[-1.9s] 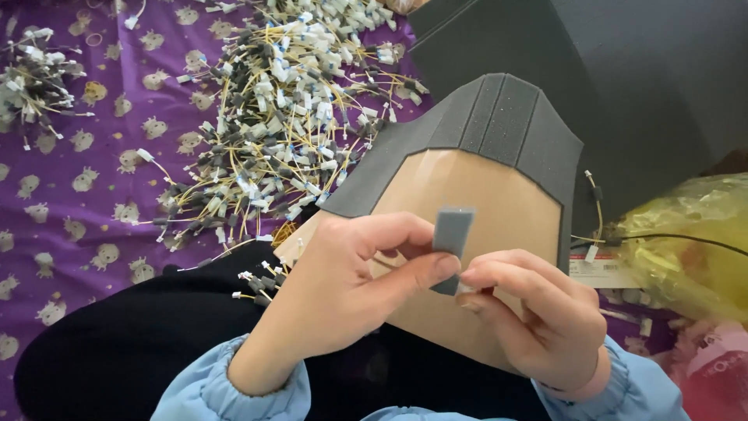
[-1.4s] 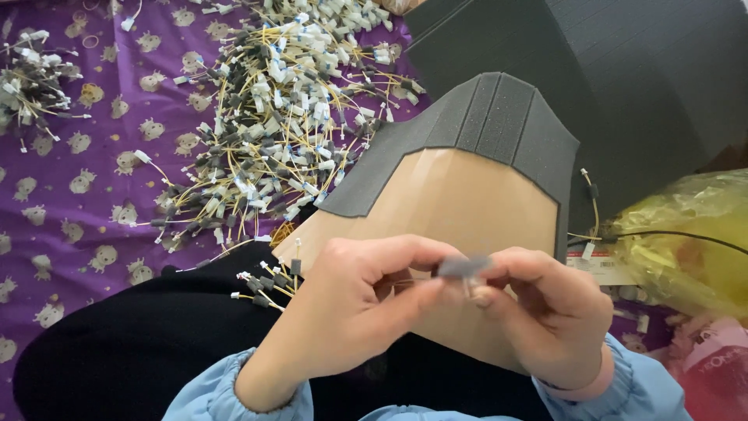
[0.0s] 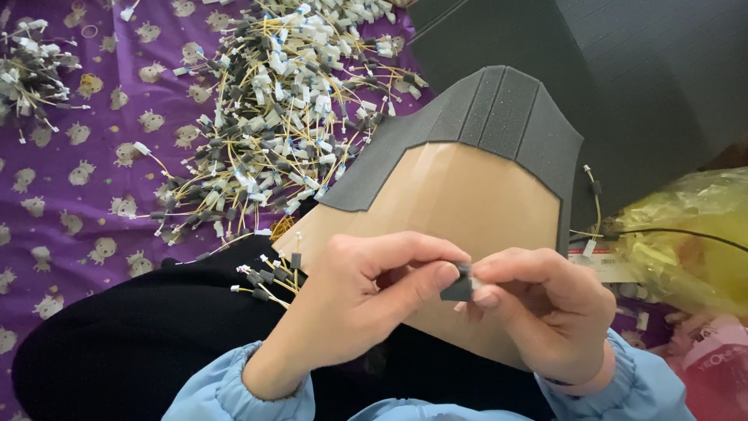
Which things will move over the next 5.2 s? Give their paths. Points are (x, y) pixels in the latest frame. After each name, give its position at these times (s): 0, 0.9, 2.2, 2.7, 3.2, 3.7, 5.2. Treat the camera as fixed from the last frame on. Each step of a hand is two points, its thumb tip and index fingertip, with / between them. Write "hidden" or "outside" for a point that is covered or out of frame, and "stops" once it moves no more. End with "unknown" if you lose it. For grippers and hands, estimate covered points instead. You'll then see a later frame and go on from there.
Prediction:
yellow wire with white connectors: (456, 289) (458, 294) (327, 294) hidden hidden hidden hidden
gray foam strip: (457, 284) (457, 294) (347, 307) hidden hidden hidden hidden
yellow wire with white connectors: (598, 210) (598, 210) (603, 208) (634, 205) (640, 193) (649, 180) (444, 244)
gray foam strip: (565, 228) (565, 228) (565, 228) (598, 215) (630, 202) (662, 189) (428, 283)
left hand: (446, 277)/(464, 269) (446, 310)/(461, 293) (328, 310)/(340, 297) (562, 266)/(555, 263) (597, 225)/(598, 213) (567, 166)/(573, 176) (421, 282)/(410, 295)
right hand: (482, 300)/(484, 275) (481, 305)/(492, 263) (600, 232)/(600, 231) (646, 202)/(639, 210) (623, 208)/(611, 207) (637, 185)/(620, 186) (474, 266)/(460, 261)

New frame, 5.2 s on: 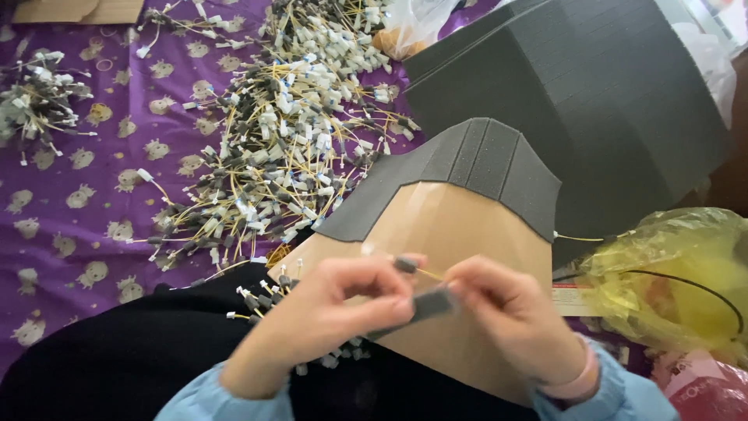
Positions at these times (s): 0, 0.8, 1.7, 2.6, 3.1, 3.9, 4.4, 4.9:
yellow wire with white connectors: (430, 275) (404, 251) (412, 239) (418, 236) (419, 237) (408, 255) (386, 311) (393, 303)
gray foam strip: (418, 310) (438, 273) (443, 266) (443, 265) (442, 269) (444, 269) (420, 276) (436, 279)
left hand: (408, 309)/(398, 322) (421, 289)/(414, 291) (429, 276)/(418, 291) (433, 276)/(427, 284) (437, 278)/(423, 291) (444, 299)/(422, 221) (417, 272)/(396, 295) (425, 297)/(429, 289)
right hand: (456, 296)/(444, 291) (458, 294)/(444, 268) (462, 293)/(470, 275) (461, 297)/(474, 279) (457, 300)/(471, 285) (468, 324)/(480, 306) (442, 335)/(433, 331) (453, 323)/(452, 294)

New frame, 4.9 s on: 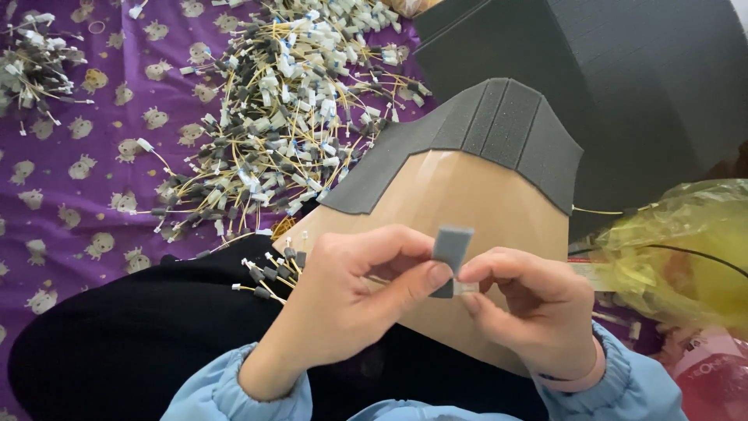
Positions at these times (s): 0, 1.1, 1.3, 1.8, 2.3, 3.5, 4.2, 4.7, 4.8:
brown backing sheet with gray foam strips: (458, 205) (458, 205) (458, 205) (458, 205) (458, 205) (458, 205) (439, 221) (426, 212) (411, 206)
yellow wire with white connectors: (403, 284) (407, 283) (411, 285) (415, 311) (440, 300) (309, 299) hidden hidden hidden
gray foam strip: (448, 260) (443, 280) (449, 284) (455, 299) (455, 300) (321, 322) hidden hidden hidden
yellow wire with white connectors: (602, 212) (602, 212) (602, 212) (602, 212) (602, 212) hidden (613, 149) (522, 238) (480, 256)
left hand: (438, 279)/(443, 271) (435, 313)/(449, 283) (438, 313)/(454, 279) (448, 332)/(457, 293) (441, 300)/(452, 296) (301, 308)/(322, 289) (436, 285)/(462, 259) (448, 377)/(487, 336) (467, 367)/(439, 321)
right hand: (467, 306)/(467, 276) (472, 312)/(471, 281) (477, 303)/(474, 276) (481, 314)/(483, 294) (480, 310)/(482, 283) (589, 224)/(591, 219) (623, 160)/(617, 148) (539, 210)/(519, 202) (500, 227)/(486, 221)

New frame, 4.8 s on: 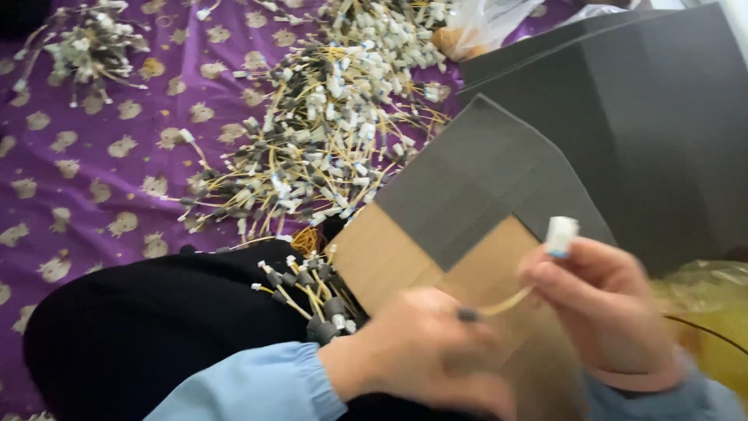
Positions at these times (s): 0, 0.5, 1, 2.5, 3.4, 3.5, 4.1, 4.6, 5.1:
brown backing sheet with gray foam strips: (479, 246) (521, 251) stops
yellow wire with white connectors: (514, 299) (485, 285) (542, 197) (443, 213) (421, 242) (421, 243) (414, 254) (400, 308) (412, 297)
gray foam strip: hidden (493, 234) (484, 226) (435, 286) (432, 308) (432, 309) (447, 286) (430, 263) (450, 265)
left hand: (503, 410)/(476, 358) (453, 273)/(460, 269) (442, 239)/(443, 234) (438, 302)/(422, 207) (449, 288)/(441, 301) (448, 286)/(441, 299) (443, 290)/(439, 275) (437, 273)/(401, 269) (451, 284)/(452, 281)
right hand: (546, 277)/(532, 268) (528, 303)/(522, 289) (574, 225)/(569, 207) (490, 276)/(478, 255) (475, 298)/(476, 282) (476, 298)/(476, 282) (473, 303)/(468, 289) (454, 333)/(452, 306) (465, 313)/(464, 289)

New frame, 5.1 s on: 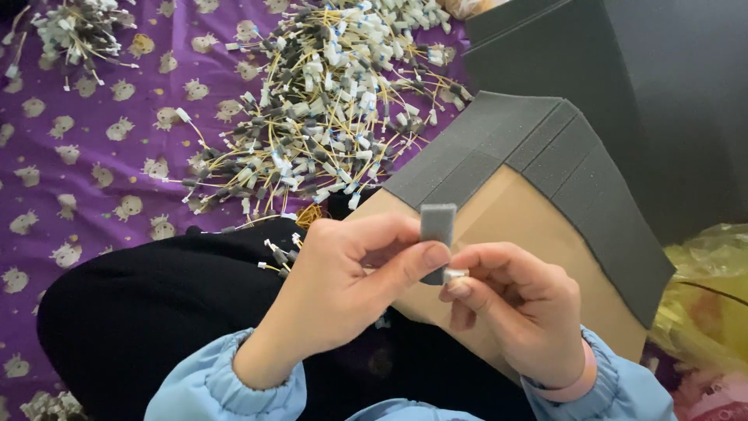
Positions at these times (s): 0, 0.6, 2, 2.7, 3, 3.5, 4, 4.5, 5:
yellow wire with white connectors: (403, 276) (404, 281) (423, 286) (313, 292) hidden hidden hidden hidden hidden
gray foam strip: (436, 240) (444, 272) (439, 286) (329, 315) hidden hidden hidden hidden hidden
yellow wire with white connectors: hidden hidden hidden hidden hidden hidden (543, 195) (552, 196) (463, 216)
gray foam strip: hidden hidden (460, 193) (460, 193) (460, 193) (460, 193) (460, 193) (437, 175) (432, 194)
left hand: (437, 260)/(440, 258) (440, 307)/(457, 266) (431, 300)/(423, 303) (279, 291)/(292, 282) (286, 252)/(301, 248) (331, 181)/(325, 181) (459, 259)/(445, 244) (390, 177)/(396, 169) (419, 258)/(438, 254)
right hand: (458, 290)/(457, 265) (475, 290)/(472, 268) (455, 305)/(463, 294) (444, 296)/(449, 222) (461, 284)/(462, 226) (481, 270)/(469, 235) (521, 226)/(503, 233) (540, 217)/(522, 219) (489, 258)/(467, 272)

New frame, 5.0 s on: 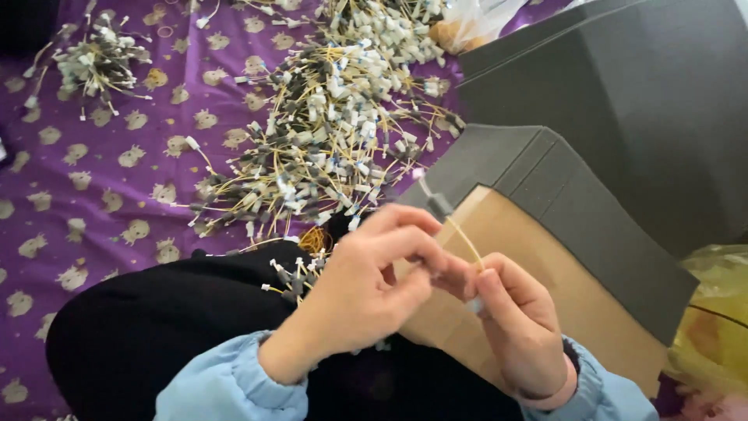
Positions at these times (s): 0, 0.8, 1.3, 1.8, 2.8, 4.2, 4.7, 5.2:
yellow wire with white connectors: (463, 237) (435, 257) (433, 251) (437, 231) (423, 243) (409, 301) (417, 297) (405, 294)
gray foam strip: (434, 218) (423, 263) (413, 254) (448, 287) (454, 277) (432, 257) (449, 280) (447, 278)
left hand: (422, 278)/(440, 274) (417, 280)/(412, 278) (412, 266)/(419, 274) (455, 282)/(459, 298) (448, 291)/(459, 259) (434, 273)/(437, 272) (459, 309)/(467, 287) (445, 318)/(459, 294)
right hand: (489, 278)/(468, 292) (468, 301)/(438, 273) (484, 281)/(479, 275) (482, 292)/(490, 282) (478, 307)/(481, 290) (450, 321)/(451, 304) (474, 307)/(479, 287) (472, 320)/(470, 294)

